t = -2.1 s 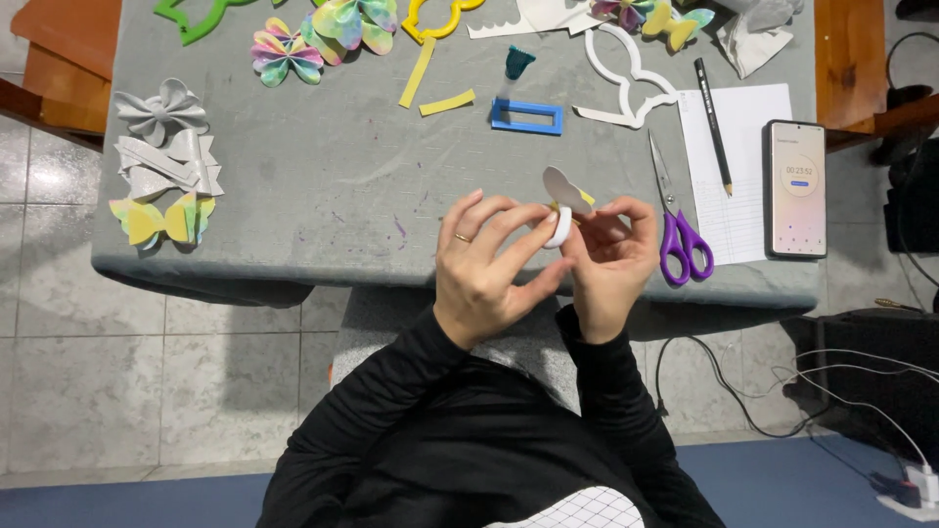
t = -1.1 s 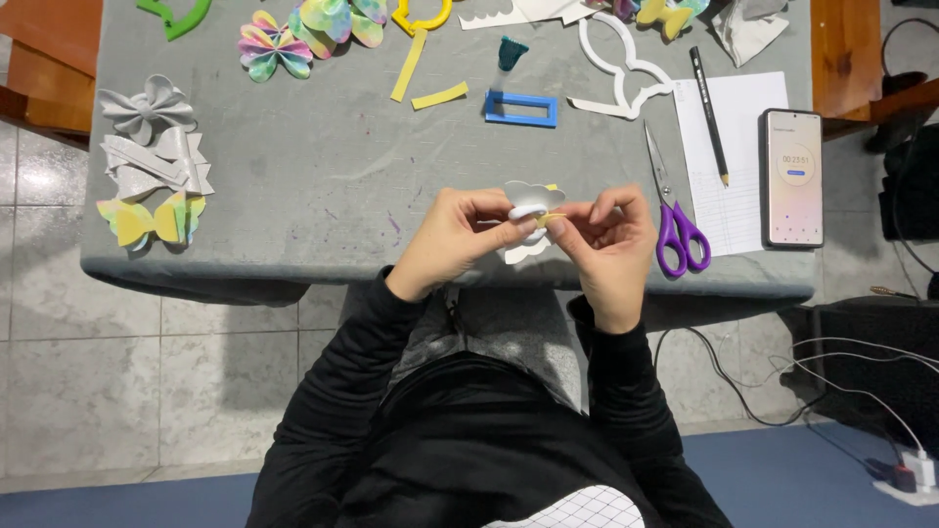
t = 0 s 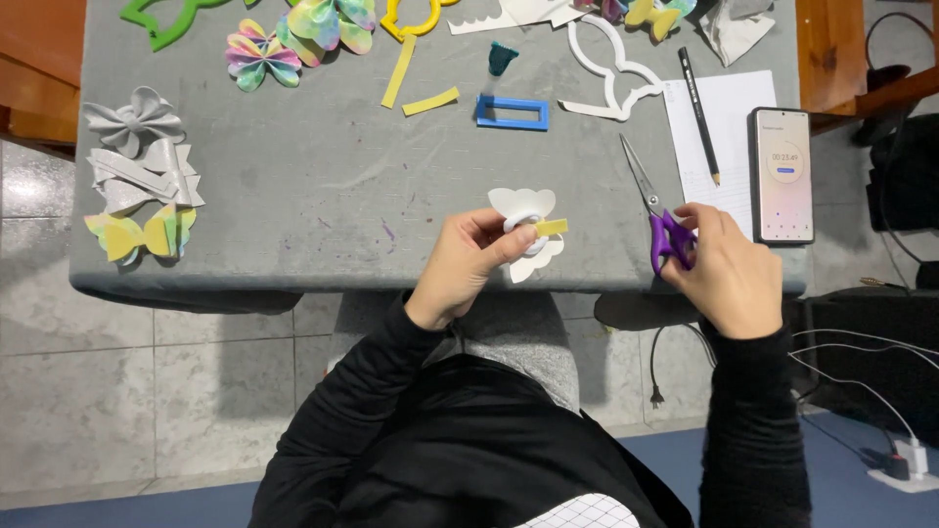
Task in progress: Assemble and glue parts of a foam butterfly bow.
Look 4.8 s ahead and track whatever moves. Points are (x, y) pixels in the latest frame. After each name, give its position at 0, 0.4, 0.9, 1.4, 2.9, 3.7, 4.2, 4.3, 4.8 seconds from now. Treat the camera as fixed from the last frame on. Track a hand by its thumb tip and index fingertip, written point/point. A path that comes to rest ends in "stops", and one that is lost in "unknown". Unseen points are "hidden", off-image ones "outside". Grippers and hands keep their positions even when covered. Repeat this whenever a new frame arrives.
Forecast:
yellow and white foam butterfly bow: (525, 232) (526, 227) (541, 232) (544, 235) (551, 228) (499, 231) (500, 244) (499, 242) (491, 227)
purple-handled scissors: (656, 211) (597, 327) (569, 297) (569, 285) (591, 262) (675, 204) (661, 213) stops
small yellow foam offcut: (560, 226) (563, 218) (580, 230) (584, 237) hidden (583, 243) hidden hidden hidden
left hand: (533, 233)/(539, 226) (534, 228)/(542, 219) (561, 236)/(555, 227) (564, 242)/(558, 230) (567, 233)/(562, 225) (506, 233)/(514, 224) (516, 254)/(508, 235) (513, 251)/(505, 233) (513, 239)/(505, 228)
right hand: (669, 265)/(688, 215) (572, 397)/(568, 357) (534, 355)/(547, 327) (526, 338)/(543, 312) (528, 319)/(554, 325) (651, 233)/(657, 226) (613, 271)/(614, 258) (651, 287)/(650, 274) (516, 243)/(521, 228)

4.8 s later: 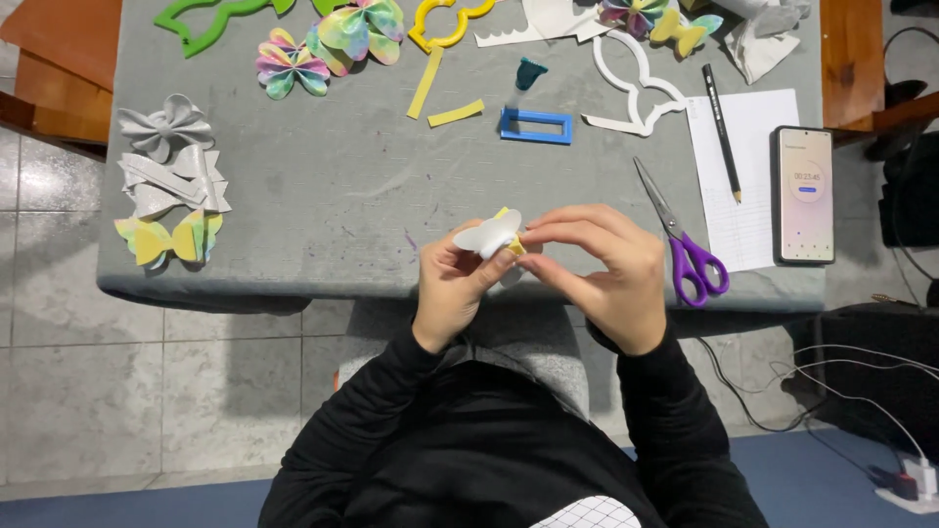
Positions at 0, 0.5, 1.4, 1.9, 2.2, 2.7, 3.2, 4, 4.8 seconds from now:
yellow and white foam butterfly bow: (496, 238) (501, 247) (482, 279) (480, 296) (495, 313) (519, 329) (525, 337) stops
teal glue tube: (528, 76) (528, 76) (520, 74) (550, 61) (599, 176) (586, 293) (588, 303) (594, 311) (596, 300)
left hand: (517, 250)/(509, 238) (532, 265)/(523, 242) (503, 276)/(487, 259) (489, 284)/(479, 274) (498, 312)/(501, 307) (519, 325)/(523, 326) (525, 336)/(528, 334) (528, 343)/(531, 337) (526, 342)/(532, 340)
right hand: (520, 255)/(526, 240) (532, 245)/(532, 249) (523, 79)/(532, 53) (554, 60)/(556, 51) (622, 158)/(615, 145) (600, 284)/(593, 281) (594, 290)/(583, 291) (594, 302)/(586, 298) (604, 286)/(598, 285)

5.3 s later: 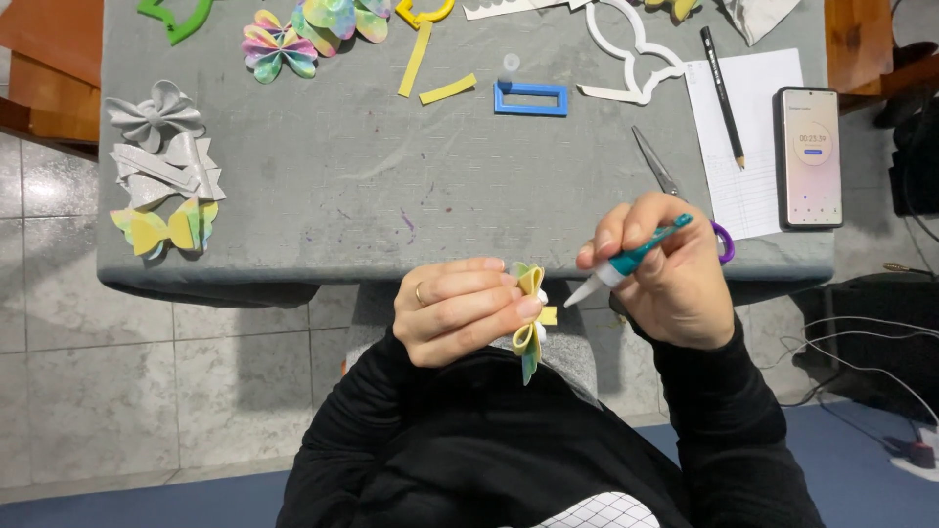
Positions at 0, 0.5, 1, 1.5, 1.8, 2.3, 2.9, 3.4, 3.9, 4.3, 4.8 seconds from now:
yellow and white foam butterfly bow: (531, 314) (538, 310) (539, 308) (539, 310) (539, 312) (539, 314) (539, 315) (475, 257) (447, 207) (454, 205) (459, 210)
teal glue tube: (625, 263) (617, 279) (614, 277) (612, 276) (611, 272) (621, 283) (620, 276) (654, 141) (530, 28) (513, 45) (512, 45)
left hand: (535, 315)/(538, 308) (536, 308)/(542, 305) (538, 307)/(545, 304) (537, 308)/(544, 305) (537, 313)/(544, 310) (539, 313)/(546, 311) (539, 310)/(546, 311) (499, 263)/(483, 247) (457, 214)/(461, 205) (465, 211)/(469, 201) (472, 214)/(476, 202)
right hand: (647, 257)/(632, 246) (636, 270)/(621, 271) (629, 269)/(615, 268) (626, 267)/(612, 269) (625, 264)/(612, 263) (634, 277)/(622, 278) (634, 269)/(620, 268) (651, 134)/(652, 137) (537, 26)/(535, 12) (517, 50)/(516, 36) (528, 68)/(561, 6)

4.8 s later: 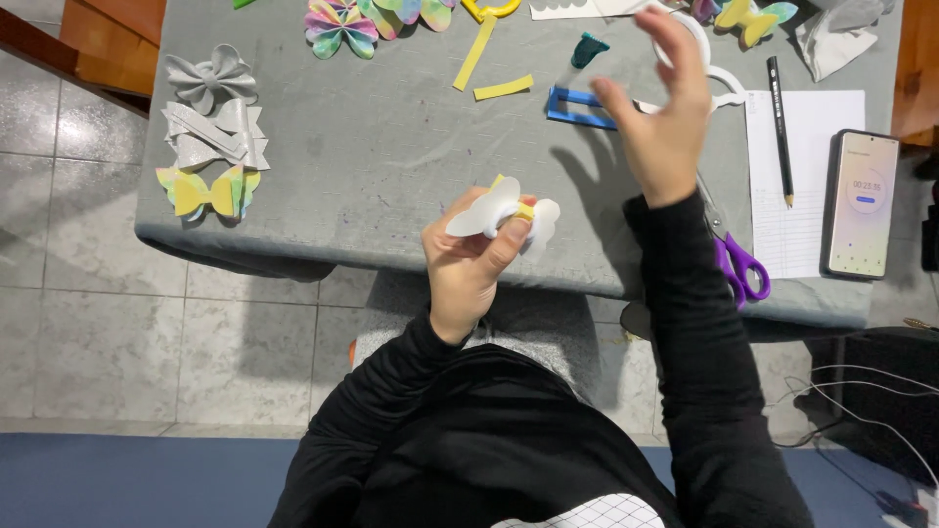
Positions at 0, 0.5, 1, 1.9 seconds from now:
yellow and white foam butterfly bow: (509, 214) (536, 232) (545, 239) (545, 236)
left hand: (523, 220)/(527, 209) (556, 243)/(548, 227) (570, 257)/(560, 234) (571, 251)/(564, 229)
right hand: (594, 78)/(639, 20) (589, 243)/(576, 214) (567, 250)/(590, 222) (567, 247)/(635, 253)

